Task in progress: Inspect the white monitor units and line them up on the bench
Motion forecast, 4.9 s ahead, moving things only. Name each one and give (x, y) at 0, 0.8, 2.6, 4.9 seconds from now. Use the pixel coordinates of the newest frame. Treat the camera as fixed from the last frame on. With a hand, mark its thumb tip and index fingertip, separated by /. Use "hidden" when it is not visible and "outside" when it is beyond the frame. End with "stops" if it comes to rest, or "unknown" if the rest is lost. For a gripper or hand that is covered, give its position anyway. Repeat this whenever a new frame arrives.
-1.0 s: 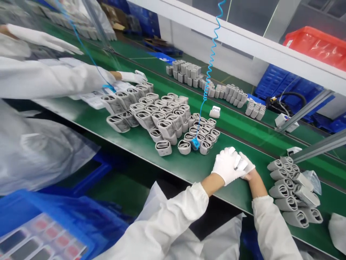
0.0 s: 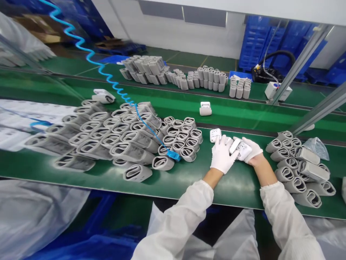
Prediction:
bunch of white monitor units: (237, 148) (234, 146) (227, 143) (226, 140)
left hand: (237, 152)/(233, 140) (234, 156)/(244, 144) (227, 150)/(227, 140) unknown
right hand: (241, 138)/(235, 138) (241, 138)/(235, 140) (232, 151)/(234, 138) (245, 140)/(247, 132)

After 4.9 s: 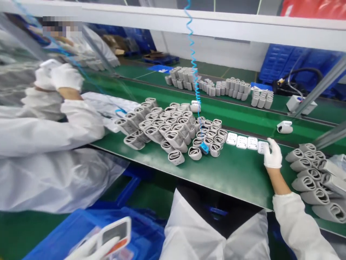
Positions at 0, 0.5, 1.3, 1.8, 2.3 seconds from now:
white monitor unit: hidden (258, 170) (265, 179) (275, 166) (271, 151)
right hand: (266, 146)/(268, 139) (263, 166)/(263, 157) (268, 181)/(263, 173) (270, 176)/(264, 170) (264, 154)/(264, 149)

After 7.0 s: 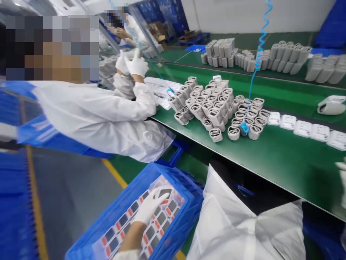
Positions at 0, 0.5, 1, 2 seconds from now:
bunch of white monitor units: hidden (272, 163) (295, 147) (286, 141)

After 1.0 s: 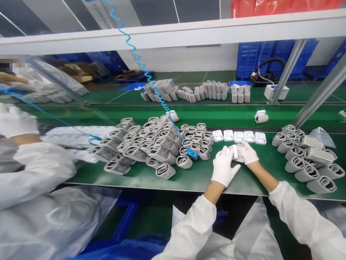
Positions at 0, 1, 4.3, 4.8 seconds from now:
bunch of white monitor units: (234, 153) (229, 150) (229, 146) (229, 146)
white monitor unit: hidden hidden (221, 188) (271, 154)
left hand: (237, 166)/(232, 149) (225, 158)/(226, 149) (214, 190)/(218, 175) (256, 177)/(259, 171)

